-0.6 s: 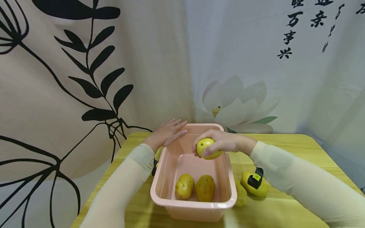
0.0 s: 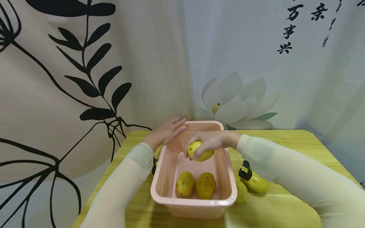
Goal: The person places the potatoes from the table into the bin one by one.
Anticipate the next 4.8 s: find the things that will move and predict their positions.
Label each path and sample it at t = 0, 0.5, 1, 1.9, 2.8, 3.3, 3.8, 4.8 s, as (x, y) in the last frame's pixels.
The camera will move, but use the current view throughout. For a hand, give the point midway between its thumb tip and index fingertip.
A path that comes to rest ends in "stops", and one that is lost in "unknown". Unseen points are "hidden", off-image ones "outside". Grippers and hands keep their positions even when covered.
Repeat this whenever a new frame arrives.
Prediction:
yellow potato: (200, 151) (197, 156) (191, 158) (184, 160) (190, 169) (199, 169) stops
right hand: (187, 158) (184, 164) (179, 167) (172, 169) (179, 177) (174, 174) (172, 173) (172, 168)

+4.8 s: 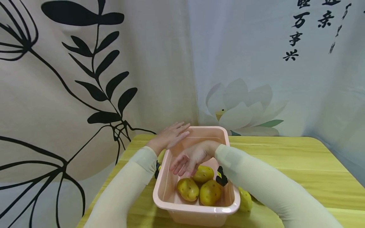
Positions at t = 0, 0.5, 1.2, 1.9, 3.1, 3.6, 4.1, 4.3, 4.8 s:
right hand: (175, 173) (175, 173) (174, 173) (182, 168) (235, 159) (256, 163) (264, 164) (261, 167) (256, 177)

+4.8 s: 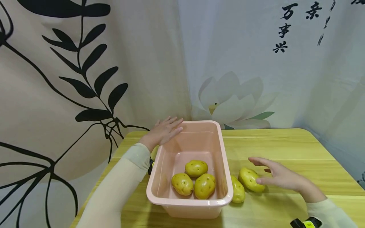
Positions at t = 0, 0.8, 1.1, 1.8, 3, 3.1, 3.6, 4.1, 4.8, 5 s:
yellow potato: (252, 180) (251, 180) (251, 179) (251, 175) (250, 174) (250, 173) (250, 172) (251, 172) (251, 168) (251, 166)
right hand: (248, 168) (241, 174) (239, 174) (240, 170) (236, 172) (236, 171) (237, 169) (237, 170) (236, 167) (237, 164)

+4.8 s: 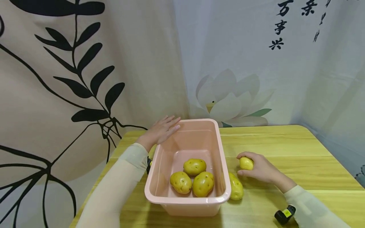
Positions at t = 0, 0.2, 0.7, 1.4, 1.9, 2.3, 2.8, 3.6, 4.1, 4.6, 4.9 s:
yellow potato: (248, 165) (249, 163) (249, 160) (250, 160) (251, 158) (249, 155) (243, 151) (224, 150) (211, 151) (203, 150) (200, 150)
right hand: (234, 165) (235, 162) (235, 157) (236, 152) (238, 149) (236, 146) (230, 140) (209, 142) (195, 149) (187, 153) (185, 156)

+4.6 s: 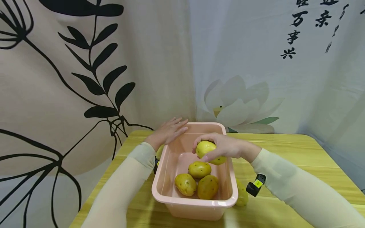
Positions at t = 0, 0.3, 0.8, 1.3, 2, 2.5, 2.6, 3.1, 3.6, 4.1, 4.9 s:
yellow potato: (211, 153) (208, 153) (203, 153) (204, 152) (196, 153) (192, 158) (192, 157) (192, 156) (192, 157) (185, 163) (189, 163)
right hand: (195, 155) (193, 157) (188, 159) (188, 159) (180, 160) (176, 164) (177, 164) (177, 160) stops

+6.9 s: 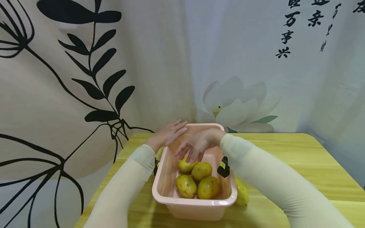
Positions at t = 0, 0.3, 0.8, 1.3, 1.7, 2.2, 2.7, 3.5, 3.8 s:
right hand: (179, 160) (183, 160) (191, 159) (202, 153) (219, 147) (232, 151) (236, 156) (236, 167) (233, 177)

